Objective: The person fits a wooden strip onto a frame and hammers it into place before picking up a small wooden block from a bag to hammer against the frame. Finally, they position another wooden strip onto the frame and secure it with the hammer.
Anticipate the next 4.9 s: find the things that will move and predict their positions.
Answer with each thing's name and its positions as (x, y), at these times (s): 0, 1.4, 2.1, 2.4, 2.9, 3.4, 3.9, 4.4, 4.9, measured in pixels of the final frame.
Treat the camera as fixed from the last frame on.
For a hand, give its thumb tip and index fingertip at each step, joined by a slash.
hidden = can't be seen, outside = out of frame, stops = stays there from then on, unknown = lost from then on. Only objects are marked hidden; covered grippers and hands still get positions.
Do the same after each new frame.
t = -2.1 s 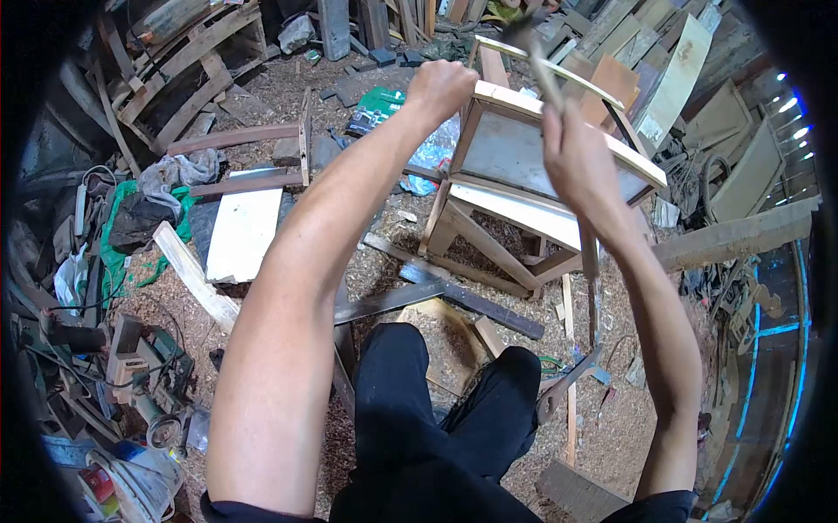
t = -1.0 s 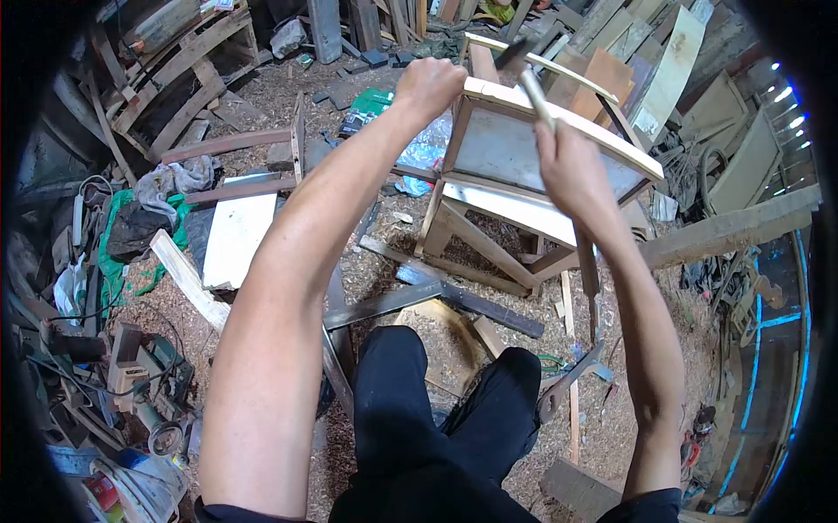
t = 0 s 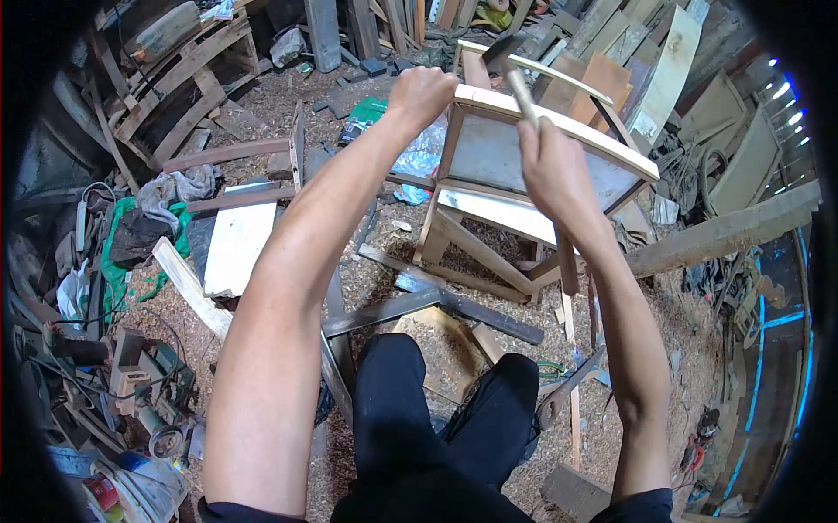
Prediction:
wooden-handled hammer: (528, 109) (553, 109) (518, 132) (467, 128) (477, 125) (488, 127) (458, 125) (479, 130) (560, 157)
left hand: (443, 87)/(442, 92) (444, 84)/(441, 86) (432, 92)/(434, 78) (439, 93)/(435, 84) (434, 98)/(436, 76) (434, 94)/(430, 78) (437, 100)/(440, 85) (437, 99)/(435, 79) (450, 102)/(449, 85)
right hand: (525, 126)/(534, 140) (554, 128)/(561, 140) (514, 149)/(517, 158) (472, 156)/(481, 154) (478, 146)/(487, 151) (483, 144)/(490, 149) (461, 148)/(472, 157) (481, 149)/(489, 155) (552, 177)/(555, 171)

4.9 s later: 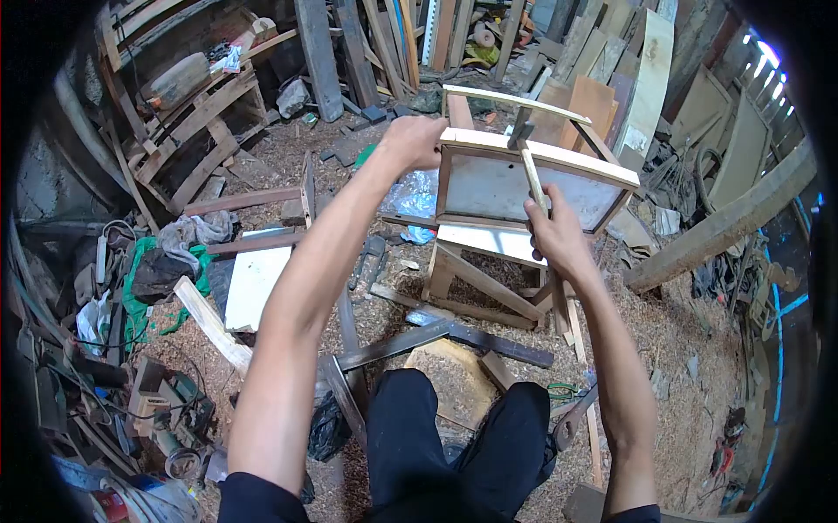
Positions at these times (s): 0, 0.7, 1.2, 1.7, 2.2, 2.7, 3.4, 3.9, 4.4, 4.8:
wooden-handled hammer: (534, 182) (500, 135) (486, 135) (487, 135) (484, 126) (481, 109) (510, 116) (520, 111) (515, 117) (500, 140)
pale wooden strip: (537, 150) (524, 146) (513, 142) (513, 140) (505, 141) (505, 140) (517, 143) (520, 143) (518, 143) (525, 143)
left hand: (436, 146)/(434, 130) (420, 134)/(423, 133) stops
right hand: (527, 201)/(533, 195) (501, 159)/(517, 170) (497, 148)/(515, 158) (494, 147)/(513, 154) (492, 146)/(510, 152) (493, 138)/(512, 147) (516, 119)/(531, 149) (521, 124)/(538, 153) (520, 124)/(536, 156) (505, 147)/(526, 173)

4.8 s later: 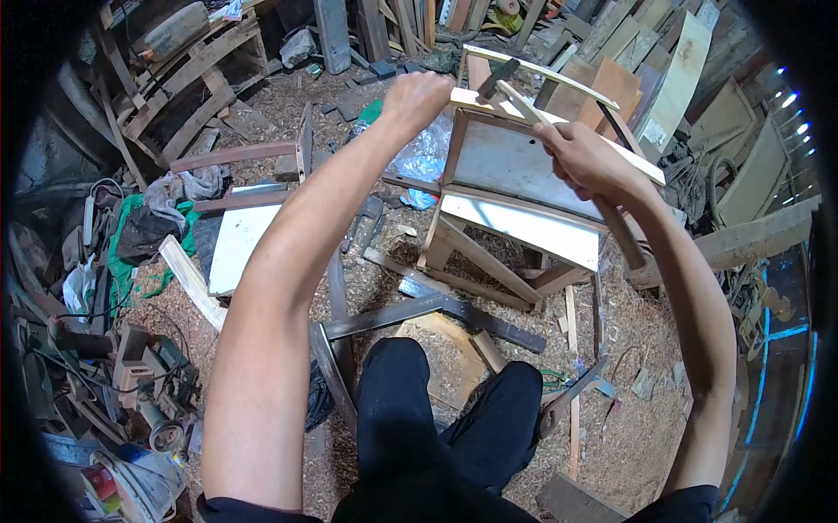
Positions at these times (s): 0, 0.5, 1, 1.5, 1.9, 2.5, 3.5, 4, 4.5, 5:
wooden-handled hammer: (533, 115) (543, 93) (544, 81) (550, 95) (535, 94) (538, 80) (528, 110) (519, 135) (533, 118) (508, 132)
pale wooden strip: (554, 122) (540, 117) (544, 119) (544, 119) (533, 114) hidden (556, 121) stops
right hand: (537, 124)/(557, 158) (547, 102)/(558, 139) (537, 99)/(551, 125) (551, 102)/(564, 134) (538, 106)/(553, 129) (535, 104)/(550, 128) (532, 138)/(547, 141) (525, 158)/(540, 162) (535, 150)/(549, 155) (532, 153)/(540, 153)

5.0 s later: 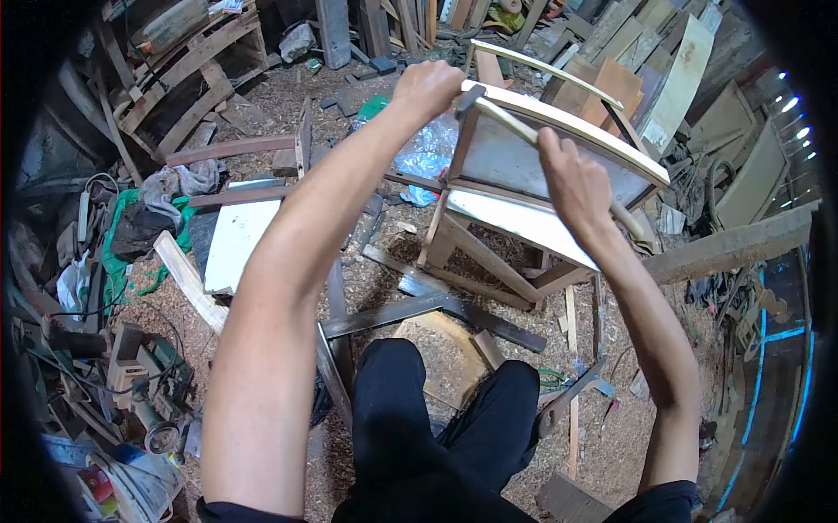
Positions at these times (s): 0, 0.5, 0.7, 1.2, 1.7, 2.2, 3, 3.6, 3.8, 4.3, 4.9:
wooden-handled hammer: (519, 128) (521, 127) (562, 136) (613, 243) (592, 273) (588, 283) (634, 269) (659, 240) (652, 216) (599, 190) (581, 149)
pale wooden strip: (566, 120) (565, 119) (567, 119) (583, 125) (598, 123) (585, 130) (588, 144) (612, 140) (614, 133) (596, 128) (582, 121)
left hand: (447, 91)/(446, 91) (451, 87)/(449, 89) (446, 84)/(448, 85) (472, 107)/(487, 73) (498, 89)/(512, 71) (489, 99)/(502, 94) (490, 125)/(493, 118) (538, 102)/(523, 87) (534, 86)/(519, 71) (497, 76)/(496, 70) (489, 64)/(466, 64)
right hand: (543, 150)/(551, 151) (550, 151)/(555, 151) (561, 171)/(576, 172) (611, 273)/(611, 278) (591, 305)/(593, 306) (589, 314)/(591, 311) (627, 286)/(622, 293) (649, 253)/(648, 250) (644, 231)/(640, 227) (592, 212)/(592, 203) (580, 163)/(583, 154)

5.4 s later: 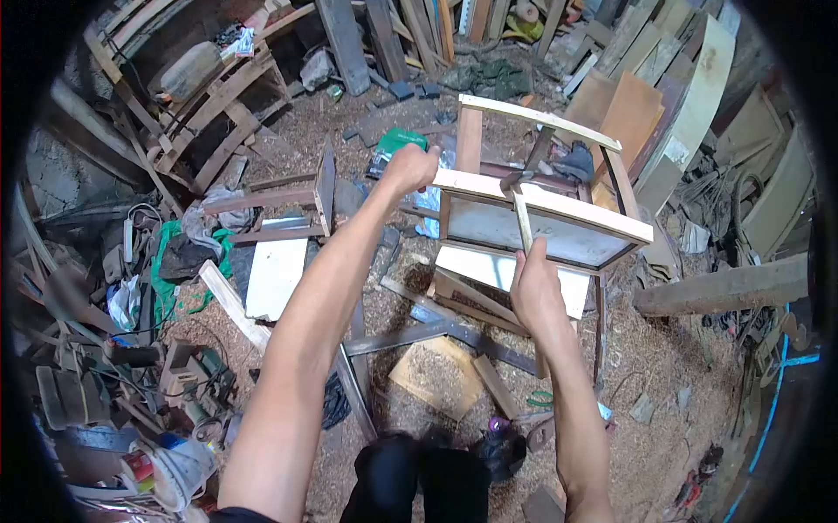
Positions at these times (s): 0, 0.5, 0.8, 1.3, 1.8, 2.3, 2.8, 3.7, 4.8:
wooden-handled hammer: (525, 229) (506, 230) (496, 211) (470, 220) (502, 209) (491, 217) (474, 210) (480, 201) (499, 229)
pale wooden strip: (542, 199) (539, 197) (536, 197) (538, 196) (536, 196) (534, 197) (525, 195) (521, 191) (536, 198)
left hand: (439, 146)/(426, 176) (430, 149)/(420, 171) (430, 149)/(422, 171) (430, 147)/(422, 169) (431, 146)/(423, 170) (431, 151)/(426, 170) (432, 156)/(430, 171) (431, 158)/(432, 170) (437, 168)/(436, 172)
right hand: (523, 254)/(532, 257) (493, 240)/(490, 254) (482, 237)/(486, 242) (473, 235)/(478, 246) (485, 228)/(491, 241) (485, 240)/(492, 246) (489, 233)/(501, 232) (492, 227)/(504, 225) (486, 258)/(494, 251)

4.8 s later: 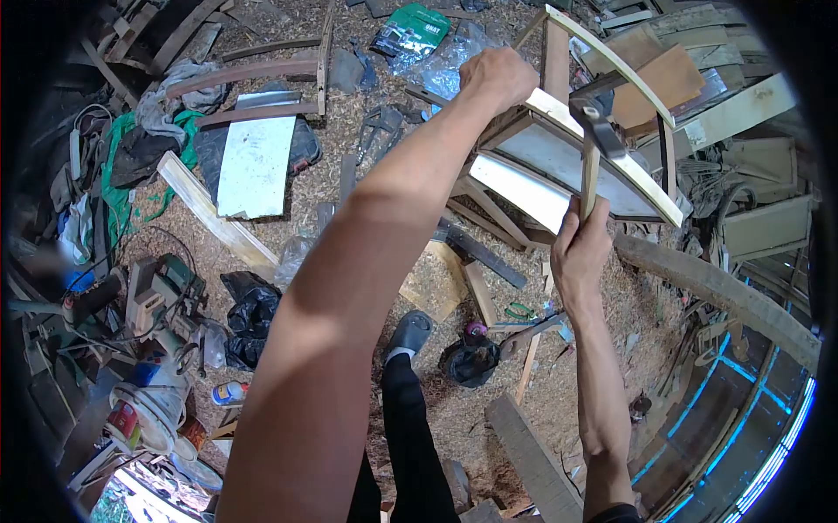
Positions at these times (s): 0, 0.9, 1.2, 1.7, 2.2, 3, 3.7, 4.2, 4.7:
wooden-handled hammer: (589, 183) (544, 193) (548, 185) (564, 180) (611, 231) (614, 202) (585, 177) (619, 176) (622, 172)
left hand: (520, 79)/(508, 79) (520, 68)/(504, 75) (525, 65)/(505, 76) (524, 68)/(503, 80) (524, 67)/(498, 78) (525, 57)/(496, 80) stops
right hand: (567, 207)/(576, 203) (564, 226)/(573, 203) (571, 213)/(579, 191) (577, 213)/(581, 195) (599, 253)/(589, 244) (600, 229)/(584, 232) (576, 215)/(575, 225) (602, 209)/(594, 222) (613, 204)/(605, 216)

